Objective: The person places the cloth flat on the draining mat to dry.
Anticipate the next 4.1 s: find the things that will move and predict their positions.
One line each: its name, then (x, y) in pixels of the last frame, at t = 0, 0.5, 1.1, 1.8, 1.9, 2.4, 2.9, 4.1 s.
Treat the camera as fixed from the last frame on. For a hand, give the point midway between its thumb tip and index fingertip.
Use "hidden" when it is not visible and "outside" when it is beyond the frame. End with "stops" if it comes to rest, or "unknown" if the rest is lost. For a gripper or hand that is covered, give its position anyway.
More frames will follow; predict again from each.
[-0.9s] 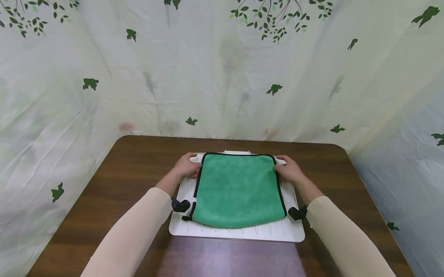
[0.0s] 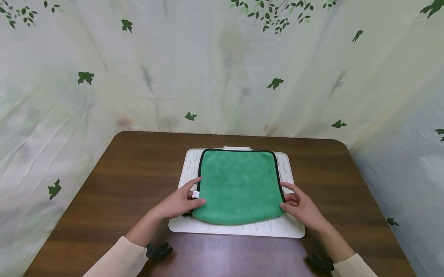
left hand: (197, 187) (194, 192) (191, 202) (195, 176) (198, 167) (201, 150) (194, 156) unknown
right hand: (273, 193) (272, 195) (275, 202) (271, 182) (269, 173) (265, 152) (272, 159) unknown

